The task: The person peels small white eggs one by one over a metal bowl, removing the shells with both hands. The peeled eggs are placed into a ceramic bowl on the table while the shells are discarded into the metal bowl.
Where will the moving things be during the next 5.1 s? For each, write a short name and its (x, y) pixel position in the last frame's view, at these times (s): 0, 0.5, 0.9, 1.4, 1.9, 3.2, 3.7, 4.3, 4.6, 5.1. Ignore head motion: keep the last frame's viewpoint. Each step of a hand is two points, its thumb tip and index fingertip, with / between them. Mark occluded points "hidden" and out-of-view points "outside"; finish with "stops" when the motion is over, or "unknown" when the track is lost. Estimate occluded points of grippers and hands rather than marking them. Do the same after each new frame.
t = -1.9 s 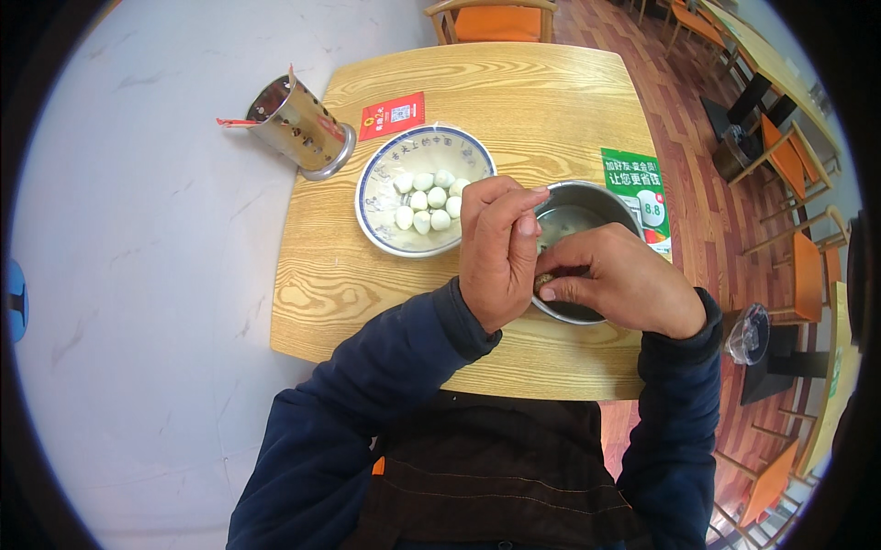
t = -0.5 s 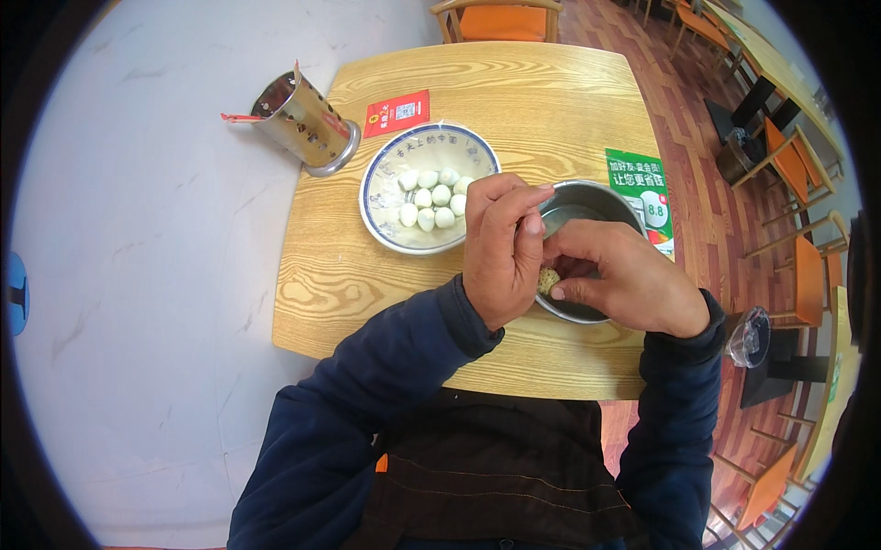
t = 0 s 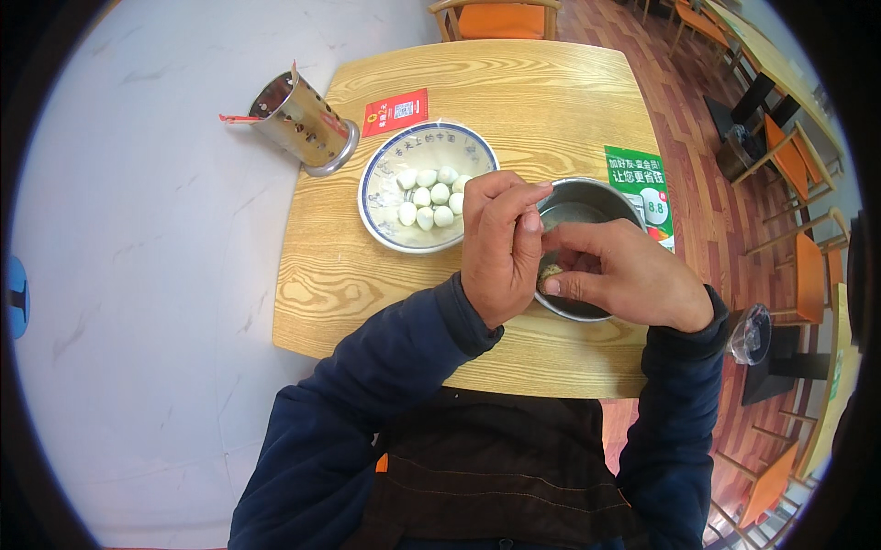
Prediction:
quail egg: (551, 276) (552, 280) (551, 283) (557, 277) (567, 219) (567, 230) (565, 220) stops
left hand: (532, 215)/(542, 186) (531, 214)/(542, 187) (533, 215)/(544, 186) (531, 213)/(542, 185) (563, 238)/(566, 196) (553, 246)/(569, 210) (555, 244)/(577, 198) (562, 246)/(566, 202) (560, 241)/(551, 199) (558, 240)/(547, 212)
right hand: (554, 284)/(545, 263) (561, 287)/(548, 273) (560, 294)/(553, 275) (566, 282)/(559, 260) (585, 224)/(584, 208) (583, 241)/(598, 226) (586, 235)/(594, 222) (600, 229)/(605, 217) (588, 234)/(596, 221) (579, 228)/(585, 210)

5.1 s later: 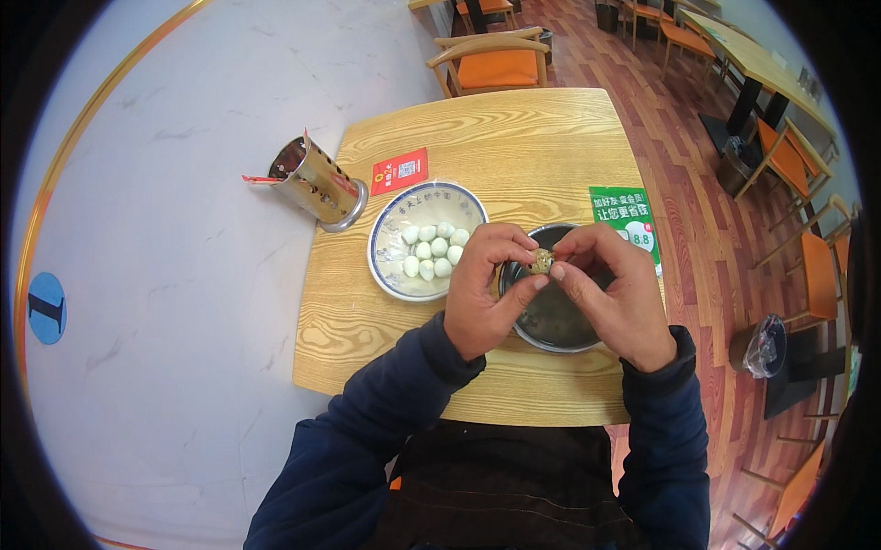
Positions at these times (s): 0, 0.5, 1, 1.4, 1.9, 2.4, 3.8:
left hand: (541, 281)/(527, 257) (546, 291)/(531, 270) (541, 282)/(544, 247) (543, 282)/(544, 250) (545, 285)/(536, 259) (546, 289)/(537, 264) (531, 276)/(536, 249)
right hand: (557, 269)/(562, 252) (558, 273)/(566, 260) (568, 269)/(574, 253) (576, 263)/(575, 257) (553, 268)/(557, 259) (562, 267)/(562, 259) (563, 257)/(569, 247)

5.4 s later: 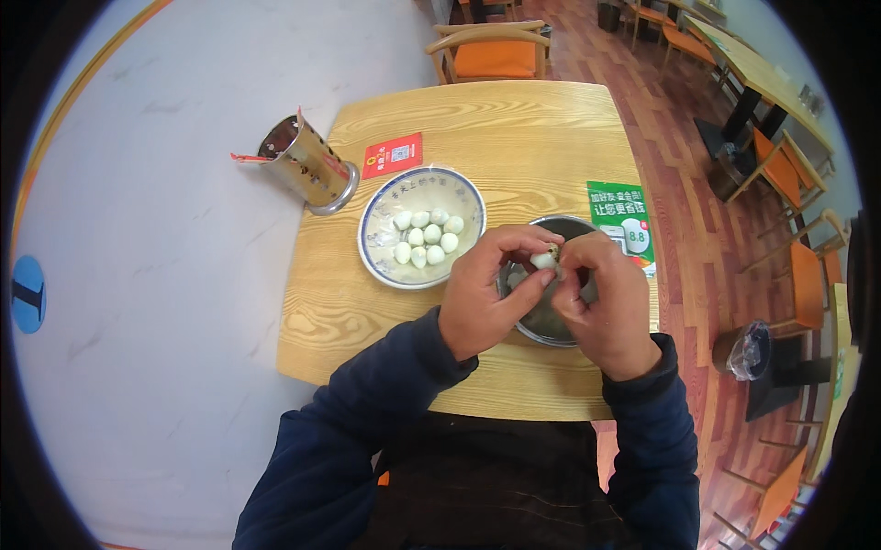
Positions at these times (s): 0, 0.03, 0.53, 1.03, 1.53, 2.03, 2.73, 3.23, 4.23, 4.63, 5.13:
quail egg: (545, 258) (543, 258) (447, 260) (436, 247) (486, 255) (542, 265) (543, 264) (544, 268) (553, 262) (558, 264) (563, 268)
left hand: (535, 277)/(538, 243) (533, 277)/(535, 242) (449, 261)/(451, 227) (438, 238)/(442, 210) (469, 255)/(466, 231) (543, 277)/(542, 245) (548, 278)/(543, 243) (539, 284)/(548, 248) (537, 276)/(546, 249) (553, 284)/(553, 252) (548, 289)/(549, 264)
right hand: (555, 275)/(564, 258) (553, 277)/(561, 258) (505, 294)/(488, 267) (498, 276)/(517, 247) (525, 284)/(512, 258) (558, 270)/(563, 257) (558, 276)/(568, 267) (569, 268)/(580, 258) (566, 263)/(566, 249) (567, 266)/(573, 250) (589, 264)/(598, 252)

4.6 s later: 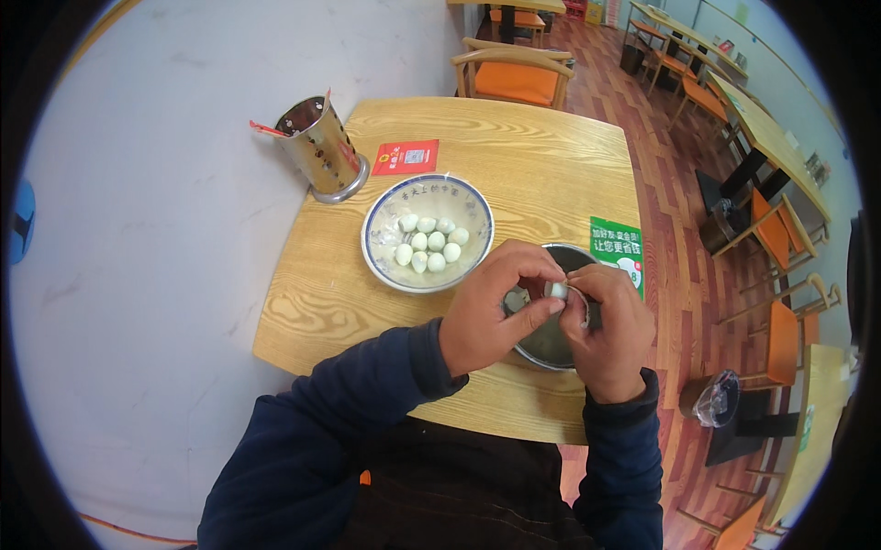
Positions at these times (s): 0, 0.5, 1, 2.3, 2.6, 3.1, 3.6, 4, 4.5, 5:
quail egg: (556, 290) (560, 295) (558, 271) (536, 227) (463, 247) stops
quail egg: hidden hidden hidden hidden hidden hidden hidden (538, 295) (513, 323) (502, 324)
left hand: (551, 308)/(557, 277) (544, 313)/(552, 288) (547, 289)/(544, 260) (579, 363)/(593, 357) (561, 322)/(578, 300) (507, 261)/(515, 229) (510, 268)/(518, 237) (507, 267)/(516, 235) (502, 265)/(516, 236) (495, 263)/(513, 236)
right hand: (566, 294)/(577, 279) (586, 295)/(598, 284) (582, 294)/(579, 281) (530, 237)/(535, 216) (532, 222)/(536, 215) (550, 302)/(543, 281) (531, 305)/(524, 292) (538, 306)/(535, 287) (525, 324)/(521, 314) (515, 331)/(509, 317)

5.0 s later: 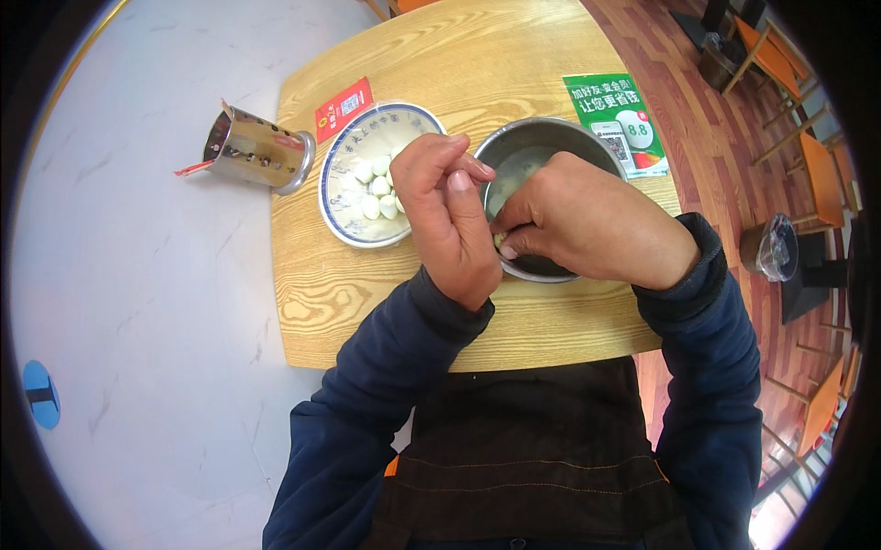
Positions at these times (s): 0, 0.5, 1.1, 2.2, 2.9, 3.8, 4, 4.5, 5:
quail egg: (501, 241) (509, 252) (515, 240) (521, 241) (523, 238) (522, 168) (521, 170) (528, 175) (522, 169)
left hand: (456, 176)/(457, 137) (458, 180)/(471, 148) (467, 177)/(477, 141) (468, 176)/(477, 137) (470, 172)/(483, 138) (528, 193)/(512, 153) (525, 191)/(512, 156) (526, 194)/(528, 157) (510, 193)/(518, 153)
right hand: (519, 244)/(508, 229) (516, 256)/(507, 240) (522, 243)/(512, 230) (526, 241)/(518, 220) (525, 251)/(524, 226) (548, 168)/(543, 155) (549, 168)/(545, 151) (556, 171)/(566, 158) (568, 164)/(568, 144)

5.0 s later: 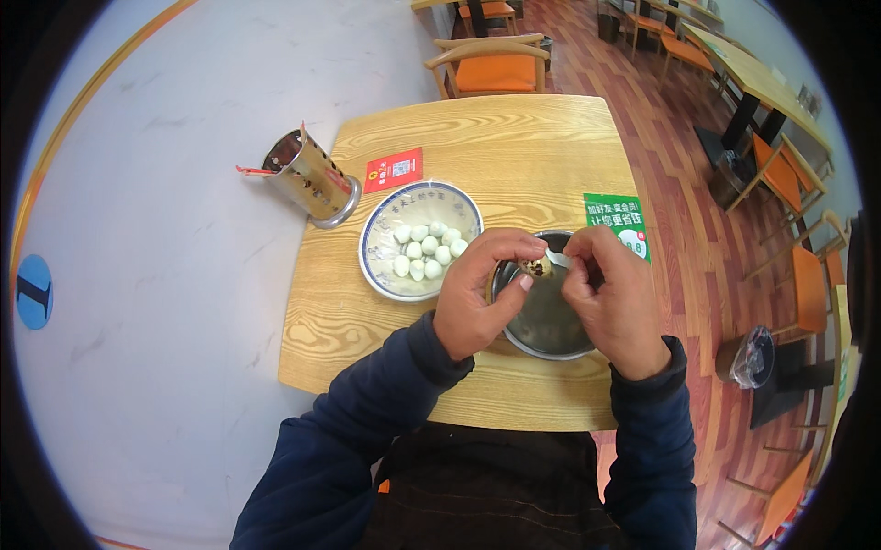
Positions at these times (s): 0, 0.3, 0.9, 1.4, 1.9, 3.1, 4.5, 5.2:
left hand: (523, 282)/(538, 253) (526, 276)/(536, 240) (536, 283)/(538, 250) (539, 290)/(542, 257) (533, 298)/(549, 261) (533, 288)/(539, 260) stops
right hand: (572, 268)/(576, 253) (568, 269)/(568, 264) (555, 271)/(557, 260) (562, 270)/(561, 263) (564, 276)/(569, 264) (562, 268)/(563, 262) (570, 274)/(576, 264) (553, 272)/(558, 257)

